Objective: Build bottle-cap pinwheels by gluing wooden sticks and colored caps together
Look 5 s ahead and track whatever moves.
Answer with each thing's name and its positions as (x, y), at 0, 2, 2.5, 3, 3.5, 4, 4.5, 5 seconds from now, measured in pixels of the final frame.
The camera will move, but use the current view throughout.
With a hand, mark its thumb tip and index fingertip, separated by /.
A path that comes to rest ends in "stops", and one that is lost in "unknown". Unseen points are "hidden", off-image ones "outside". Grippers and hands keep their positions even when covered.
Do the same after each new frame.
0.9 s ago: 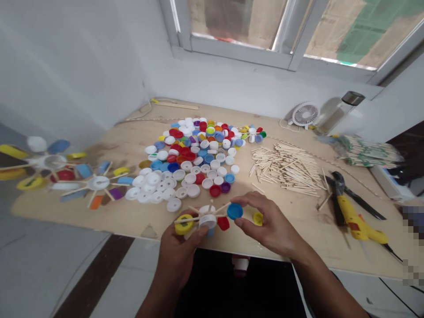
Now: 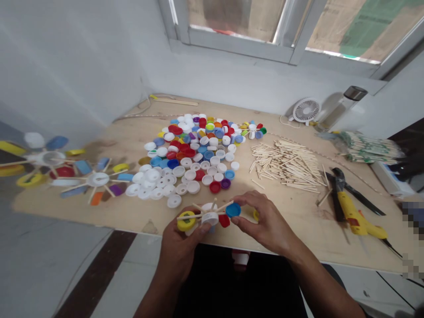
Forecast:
bottle-cap pinwheel with white hub: (209, 217) (204, 212) (219, 239) (228, 239) (213, 234) (196, 217) (205, 210) (223, 219)
blue bottle cap: (233, 210) (227, 208) (239, 240) (237, 257) (220, 250) (208, 239) (217, 230) (230, 233)
purple bottle cap: (225, 184) (225, 184) (225, 184) (225, 184) (225, 184) (224, 185) (236, 196) (240, 197)
left hand: (209, 222)/(202, 211) (203, 214)/(199, 206) (219, 247)/(208, 212) (222, 258)/(214, 217) (214, 239)/(208, 223) (192, 220)/(190, 214) (203, 212)/(201, 204) (225, 223)/(216, 210)

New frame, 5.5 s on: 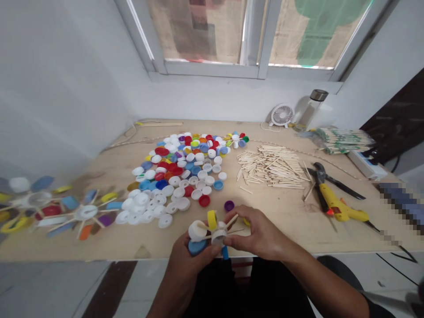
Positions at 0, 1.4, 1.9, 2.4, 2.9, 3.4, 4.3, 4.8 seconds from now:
bottle-cap pinwheel with white hub: (219, 236) (201, 225) (199, 229) stops
yellow hot glue gun: (337, 206) (310, 227) (256, 244) (252, 245) (252, 244) (253, 245) (257, 244) (249, 247)
blue bottle cap: (225, 253) (212, 230) stops
left hand: (223, 242)/(215, 231) (205, 230)/(196, 223) (202, 234)/(194, 224) (202, 235)/(194, 227) (202, 233)/(193, 223) (200, 234)/(191, 222) (199, 234)/(192, 227) (200, 233)/(193, 227)
right hand: (223, 240)/(222, 226) (301, 230)/(298, 221) (248, 255)/(259, 262) (245, 256)/(257, 259) (246, 255)/(257, 259) (247, 258)/(260, 262) (249, 256)/(263, 264) (243, 259)/(257, 264)

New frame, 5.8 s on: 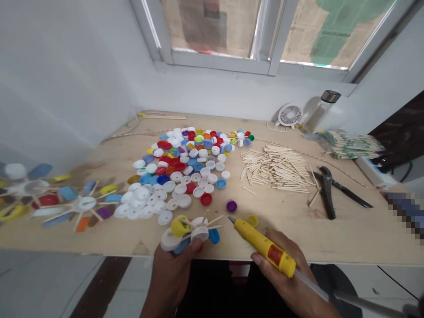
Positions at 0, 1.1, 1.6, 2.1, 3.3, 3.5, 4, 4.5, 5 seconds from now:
bottle-cap pinwheel with white hub: (199, 231) hidden (187, 225) (189, 224) (199, 226) (201, 227) (201, 227) (217, 238) (211, 237)
yellow hot glue gun: (263, 246) (341, 220) (338, 206) (341, 210) stops
blue bottle cap: (214, 236) hidden (207, 234) (207, 230) (213, 231) (214, 233) (214, 234) (217, 255) (201, 250)
purple bottle cap: (231, 206) (231, 206) (231, 206) (231, 206) (219, 219) (220, 220) (220, 222) hidden hidden
right hand: (255, 254)/(267, 262) (329, 223)/(326, 211) (345, 214)/(335, 203) (277, 218)/(270, 205) (219, 227)/(211, 216) (219, 228)/(212, 218) (221, 229)/(215, 215) (220, 245)/(216, 216) (214, 241)/(215, 213)

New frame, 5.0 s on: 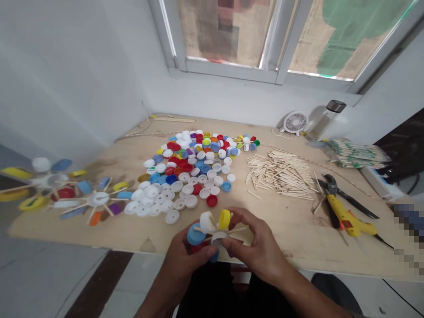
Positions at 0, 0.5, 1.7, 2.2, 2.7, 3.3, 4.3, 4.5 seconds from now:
bottle-cap pinwheel with white hub: (219, 237) (189, 229) (204, 224) (210, 222) (210, 222) (211, 227) stops
yellow hot glue gun: (345, 219) (345, 219) (345, 219) (342, 216) (329, 234) (262, 256) (259, 253) (260, 252)
blue bottle cap: (208, 249) (194, 244) (210, 236) (215, 236) (214, 237) hidden hidden hidden
purple bottle cap: hidden (208, 235) (222, 228) (227, 226) (226, 225) stops
red bottle cap: (212, 201) (211, 201) (236, 216) stops
left hand: (221, 245)/(216, 227) (186, 231)/(184, 222) (210, 227)/(204, 225) (214, 225)/(208, 220) (213, 225)/(208, 224) (214, 229)/(205, 218) stops
right hand: (222, 241)/(223, 214) (218, 209)/(218, 200) (314, 213)/(306, 200) (353, 228)/(342, 211) (308, 241)/(304, 232) (253, 258)/(261, 263) (250, 256)/(261, 262) (252, 254)/(262, 262)

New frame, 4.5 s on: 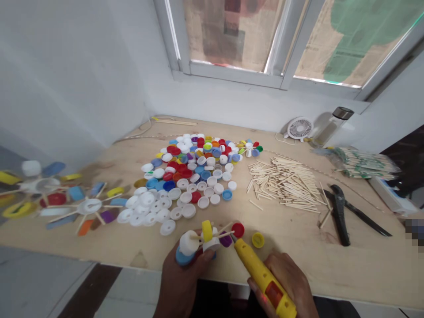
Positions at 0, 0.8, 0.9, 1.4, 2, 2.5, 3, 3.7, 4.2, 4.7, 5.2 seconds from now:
bottle-cap pinwheel with white hub: (210, 242) (210, 242) (209, 242) (207, 241) (198, 239) (199, 238) (200, 238) (202, 239) (205, 240) (206, 240) (208, 243)
yellow hot glue gun: (264, 277) (265, 276) (266, 277) (265, 279) (356, 254) (355, 228) (353, 229) (360, 234) stops
red bottle cap: (238, 230) (238, 230) (238, 230) (238, 230) (238, 230) (238, 230) (238, 230) (238, 229) (240, 228) (229, 232) (231, 234)
left hand: (215, 248)/(204, 232) (214, 245)/(205, 245) (214, 246)/(205, 247) (213, 245)/(205, 235) (209, 244)/(201, 241) unknown
right hand: (255, 279)/(266, 288) (256, 276)/(268, 287) (258, 275)/(268, 284) (258, 277)/(267, 287) (354, 251)/(344, 237) (362, 233)/(351, 224) (371, 239)/(360, 216) (237, 241)/(236, 229) (237, 240)/(233, 224) (223, 245)/(222, 229) (223, 248)/(225, 234)

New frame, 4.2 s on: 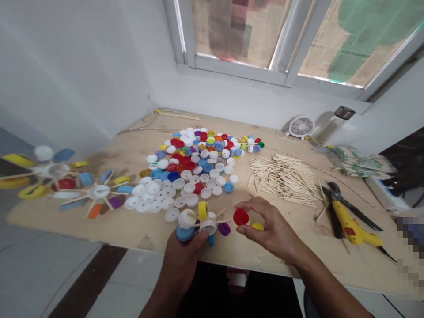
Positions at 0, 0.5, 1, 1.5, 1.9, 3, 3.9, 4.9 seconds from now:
bottle-cap pinwheel with white hub: (207, 226) (208, 226) (210, 229) (211, 230) (222, 242) (200, 231) (215, 232) (221, 230)
yellow hot glue gun: (351, 226) (351, 226) (351, 226) (351, 226) (351, 226) (351, 226) (351, 226) (350, 242)
blue bottle cap: (211, 239) (211, 240) (212, 243) (213, 245) (208, 246) (194, 249) (213, 248) (220, 246)
purple bottle cap: (224, 229) (223, 230) (223, 232) (224, 234) (221, 236) (211, 242) (228, 241) (233, 233)
red bottle cap: (240, 216) (231, 219) (232, 221) (233, 224) (241, 241) (223, 229) (237, 230) (240, 222)
light blue bottle cap: (228, 187) (228, 187) (228, 187) (228, 187) (228, 187) (231, 189) (245, 214) (245, 214)
left hand: (208, 229)/(206, 222) (211, 230)/(208, 221) (213, 231)/(208, 223) (214, 234)/(210, 224) (227, 250)/(220, 233) (200, 232)/(197, 223) (216, 233)/(212, 222) (224, 229)/(214, 229)
right hand: (238, 226)/(235, 212) (225, 230)/(224, 216) (224, 234)/(226, 221) (226, 236)/(232, 217) (223, 249)/(234, 242) (230, 193)/(232, 188) (317, 218)/(311, 205) (340, 248)/(338, 234)

